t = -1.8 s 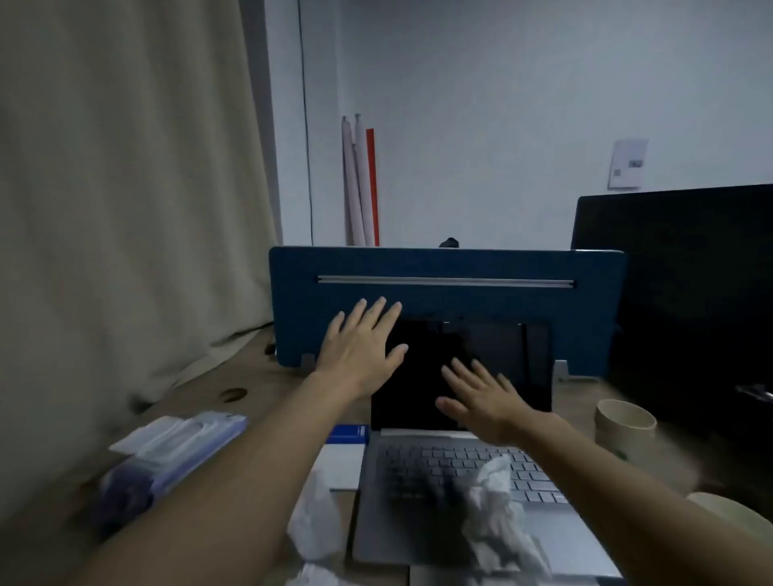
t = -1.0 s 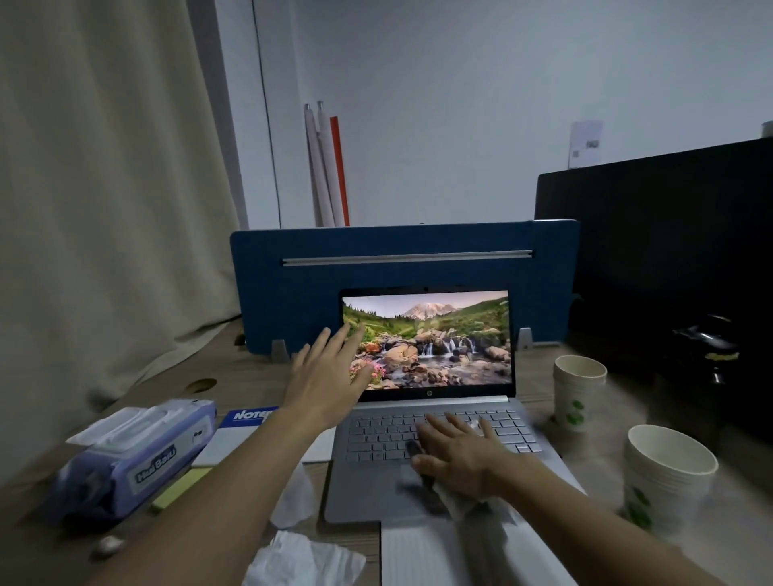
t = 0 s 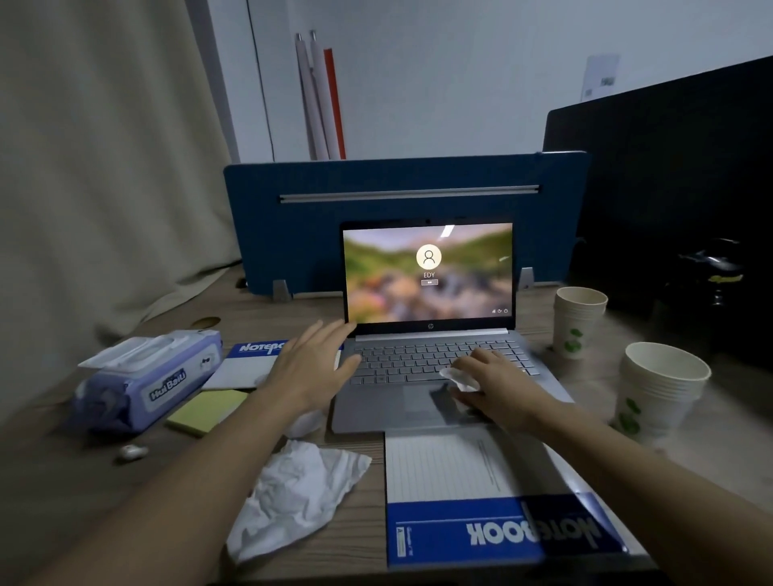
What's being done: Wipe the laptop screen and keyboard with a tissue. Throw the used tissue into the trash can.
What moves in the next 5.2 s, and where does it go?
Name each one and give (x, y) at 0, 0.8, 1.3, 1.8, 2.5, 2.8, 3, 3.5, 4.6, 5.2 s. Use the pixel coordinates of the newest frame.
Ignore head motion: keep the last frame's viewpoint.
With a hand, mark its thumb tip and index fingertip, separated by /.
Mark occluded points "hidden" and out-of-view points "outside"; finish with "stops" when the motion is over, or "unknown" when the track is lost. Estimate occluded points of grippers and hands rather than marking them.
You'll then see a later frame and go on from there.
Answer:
crumpled white tissue: (460, 381) (377, 398) (381, 395) (379, 393) (404, 404) (397, 392) (397, 383) (426, 368) outside outside
small white tissue: (306, 423) (302, 395) (308, 398) (302, 395) hidden hidden hidden hidden hidden hidden
large crumpled white tissue: (294, 493) (294, 493) (294, 493) (294, 493) (312, 446) (347, 400) hidden hidden hidden hidden
left hand: (357, 351)/(352, 318) (289, 412)/(285, 368) (295, 403)/(302, 377) (280, 391)/(298, 383) (307, 477)/(309, 445) (338, 414)/(346, 363) (381, 382)/(390, 341) (431, 386)/(432, 341) outside outside
right hand: (452, 393)/(448, 374) (367, 390)/(359, 370) (371, 391)/(367, 365) (373, 388)/(368, 364) (395, 405)/(391, 368) (398, 377)/(392, 359) (401, 354)/(385, 349) (431, 367)/(427, 331) outside outside

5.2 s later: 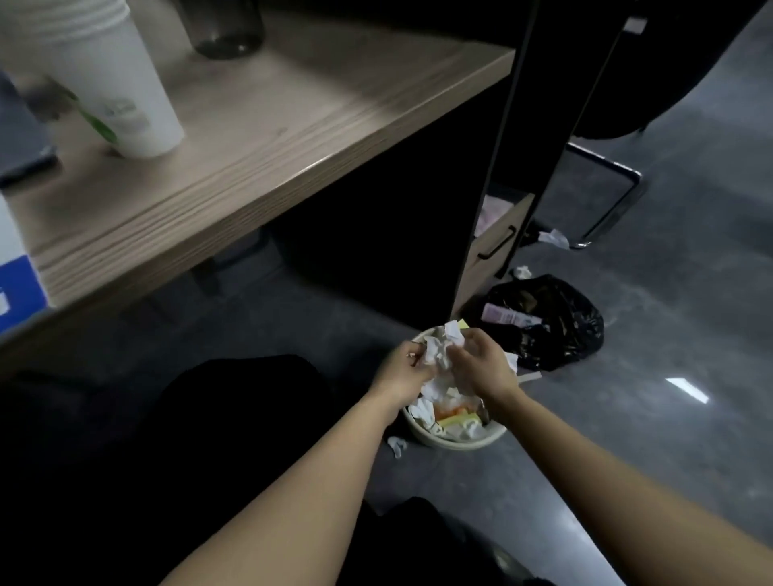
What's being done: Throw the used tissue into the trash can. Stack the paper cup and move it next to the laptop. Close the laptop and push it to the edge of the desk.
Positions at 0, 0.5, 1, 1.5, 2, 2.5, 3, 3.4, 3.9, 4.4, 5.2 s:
crumpled white tissue: (441, 353) (447, 380) (442, 392) (442, 392) (442, 392) hidden hidden hidden hidden hidden hidden
stack of white paper cups: (106, 75) (106, 75) (106, 75) (106, 75) (106, 75) (106, 75) (87, 65) outside outside outside outside
left hand: (437, 364)/(429, 351) (435, 370)/(440, 362) (424, 345)/(427, 350) (403, 312)/(409, 301) (314, 250)/(338, 225) outside outside outside outside outside outside
right hand: (451, 346)/(451, 345) (460, 366)/(468, 357) (460, 373)/(473, 350) (441, 318)/(436, 304) (376, 227)/(366, 217) (159, 51)/(157, 27) outside outside outside outside outside

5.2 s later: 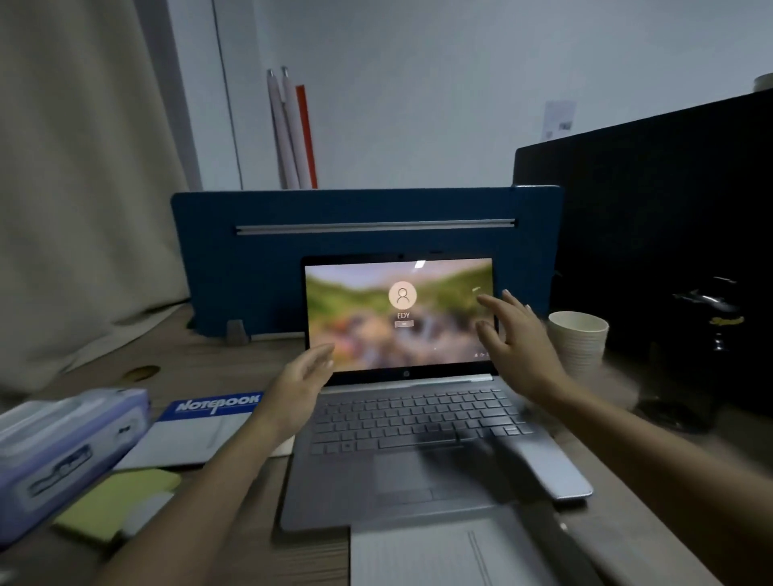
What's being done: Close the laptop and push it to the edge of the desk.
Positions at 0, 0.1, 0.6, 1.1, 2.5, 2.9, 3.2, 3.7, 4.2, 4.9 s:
silver HP laptop: (408, 387) (408, 387) (408, 387) (405, 379) (428, 438) (425, 440) (418, 416) (410, 375) (402, 354) (402, 354)
left hand: (331, 359)/(335, 342) (317, 372)/(320, 350) (309, 381)/(303, 362) (293, 370)/(303, 365) (292, 370)/(317, 376) (291, 371)/(316, 375) (289, 369)/(305, 368) (315, 377)/(320, 370) (323, 381)/(327, 369) (324, 379)/(326, 370)
right hand: (481, 321)/(476, 294) (470, 323)/(466, 294) (406, 275)/(409, 234) (408, 265)/(415, 248) (443, 486)/(435, 444) (434, 510)/(428, 444) (419, 471)/(417, 419) (401, 417)/(403, 385) (393, 387)/(399, 361) (403, 382)/(402, 366)

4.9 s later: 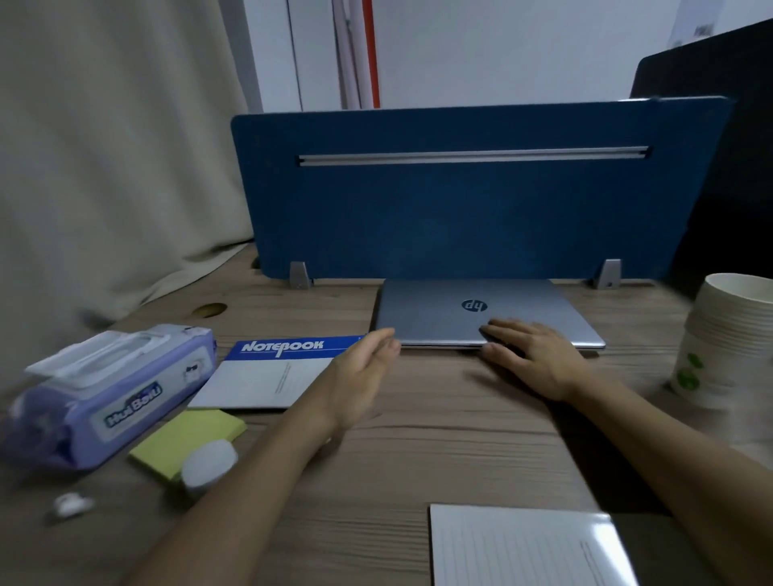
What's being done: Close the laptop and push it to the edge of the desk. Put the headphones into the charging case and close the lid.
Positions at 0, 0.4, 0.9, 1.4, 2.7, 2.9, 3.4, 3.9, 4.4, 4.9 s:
white earbud charging case: (209, 466) (209, 466) (217, 471) (225, 448) (336, 362) (340, 362) (338, 362) (322, 366) (316, 379) (314, 379)
left hand: (397, 336)/(396, 325) (357, 340)/(372, 337) (216, 454)/(234, 427) (241, 467)/(243, 413) (334, 365)/(335, 346) (333, 372)/(336, 344) (317, 350)/(333, 350) (290, 337)/(305, 342) (294, 349)/(303, 335) (264, 334)/(267, 318)
right hand: (485, 345)/(481, 326) (425, 373)/(423, 371) (345, 371)/(348, 388) (356, 366)/(368, 394) (328, 383)/(332, 351) (332, 383)/(335, 354) (338, 377)/(337, 364) (336, 386)/(329, 373) (331, 397)/(338, 383) (327, 431)/(329, 418)

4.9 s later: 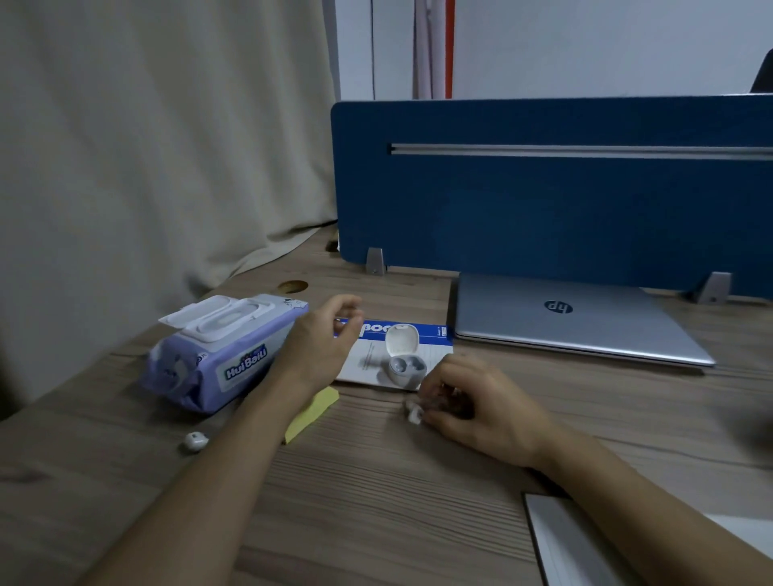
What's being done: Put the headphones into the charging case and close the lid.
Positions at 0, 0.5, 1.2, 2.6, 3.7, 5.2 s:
left hand: (358, 313)/(360, 298) (356, 316)/(359, 304) (362, 323)/(368, 318) (190, 353)/(208, 350) (245, 357)/(267, 349) (385, 332)/(404, 329)
right hand: (421, 412)/(422, 400) (410, 412)/(406, 401) (414, 333)/(409, 337) (277, 410)/(272, 391) (381, 364)/(371, 355) (438, 349)/(425, 346)

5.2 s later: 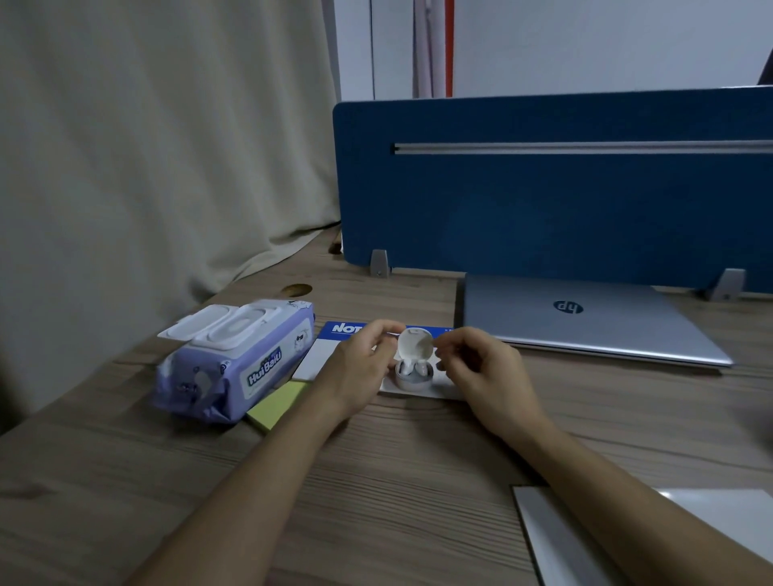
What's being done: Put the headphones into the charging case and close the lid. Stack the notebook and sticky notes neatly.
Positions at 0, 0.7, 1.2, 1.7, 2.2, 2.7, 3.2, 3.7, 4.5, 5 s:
white earbud charging case: (414, 366) (413, 368) (379, 357) (448, 423) stops
blue and white notebook: (628, 541) (628, 541) (628, 541) (628, 541) outside outside (549, 357) (456, 300) (387, 345) (385, 357)
left hand: (392, 335)/(412, 332) (422, 387)/(421, 344) (390, 371)/(385, 335) (453, 455)/(464, 403) (450, 408)/(452, 394) (438, 371)/(446, 384) (404, 333)/(416, 336) (387, 323)/(391, 327) (330, 333)/(318, 321) (326, 336)/(319, 327)
right hand: (448, 353)/(434, 349) (459, 355)/(445, 351) (442, 361)/(436, 352) (571, 444)/(562, 434) (659, 570)/(621, 493) (633, 525)/(654, 499) (595, 316)/(597, 329) (490, 323)/(500, 299) (462, 360)/(460, 347) (452, 386)/(446, 374)

